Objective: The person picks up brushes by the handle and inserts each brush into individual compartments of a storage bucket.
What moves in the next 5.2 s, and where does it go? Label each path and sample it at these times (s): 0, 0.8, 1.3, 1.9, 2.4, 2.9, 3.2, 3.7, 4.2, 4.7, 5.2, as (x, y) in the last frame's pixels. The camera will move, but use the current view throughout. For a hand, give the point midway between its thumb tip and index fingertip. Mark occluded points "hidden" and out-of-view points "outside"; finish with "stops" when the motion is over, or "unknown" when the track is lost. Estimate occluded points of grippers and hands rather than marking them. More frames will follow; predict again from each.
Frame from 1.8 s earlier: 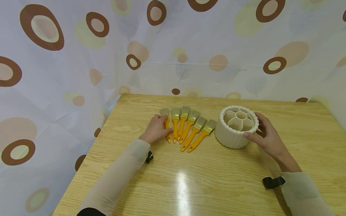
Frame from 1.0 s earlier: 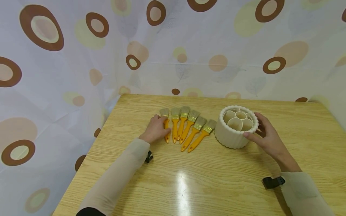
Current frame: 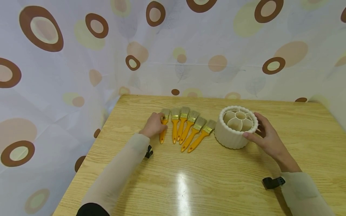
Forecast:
orange-handled paintbrush: (164, 125) (161, 125) (161, 125) (159, 124) (159, 124) (159, 124) (158, 123) (157, 122) (158, 122) (163, 122) (170, 121)
left hand: (170, 121) (168, 120) (168, 118) (167, 118) (168, 121) (167, 121) (165, 121) (164, 119) (166, 118) (172, 117) (179, 117)

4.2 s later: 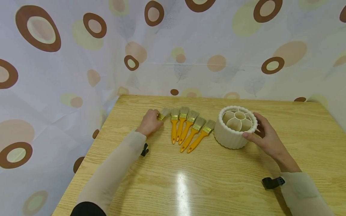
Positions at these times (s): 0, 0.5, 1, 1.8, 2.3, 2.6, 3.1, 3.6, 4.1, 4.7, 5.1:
orange-handled paintbrush: (157, 122) (162, 122) (169, 122) (180, 123) (188, 121) (194, 122) (202, 122) (208, 122) (213, 119) (222, 115) (229, 111)
left hand: (165, 118) (172, 117) (178, 117) (189, 118) (196, 117) (203, 117) (210, 117) (215, 117) (220, 114) (230, 108) (237, 104)

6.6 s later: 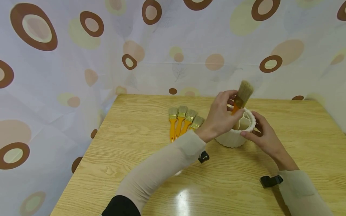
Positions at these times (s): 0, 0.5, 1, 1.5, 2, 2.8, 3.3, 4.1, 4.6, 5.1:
orange-handled paintbrush: (236, 110) (233, 116) (231, 119) (230, 120) (230, 122) (233, 123) (234, 125) (230, 124) stops
left hand: (242, 101) (241, 107) (238, 111) (237, 113) (237, 116) (236, 118) (233, 118) (224, 119) (217, 120) (210, 121)

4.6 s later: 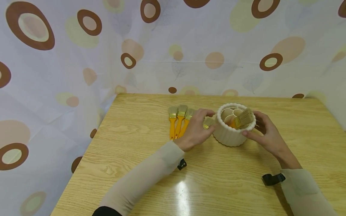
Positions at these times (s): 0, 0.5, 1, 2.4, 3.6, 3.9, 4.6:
left hand: (217, 119) (210, 120) (204, 120) (187, 116) (180, 117) stops

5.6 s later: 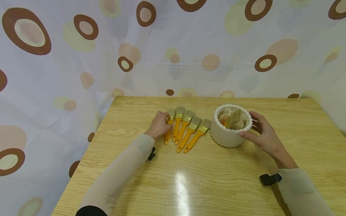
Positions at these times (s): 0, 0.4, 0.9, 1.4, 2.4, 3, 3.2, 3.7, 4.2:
orange-handled paintbrush: (169, 125) (168, 125) (167, 125) (166, 124) (164, 124) (162, 123) stops
left hand: (176, 120) (174, 121) (174, 119) (173, 119) (172, 122) (170, 122) (169, 122) (168, 122) (170, 119)

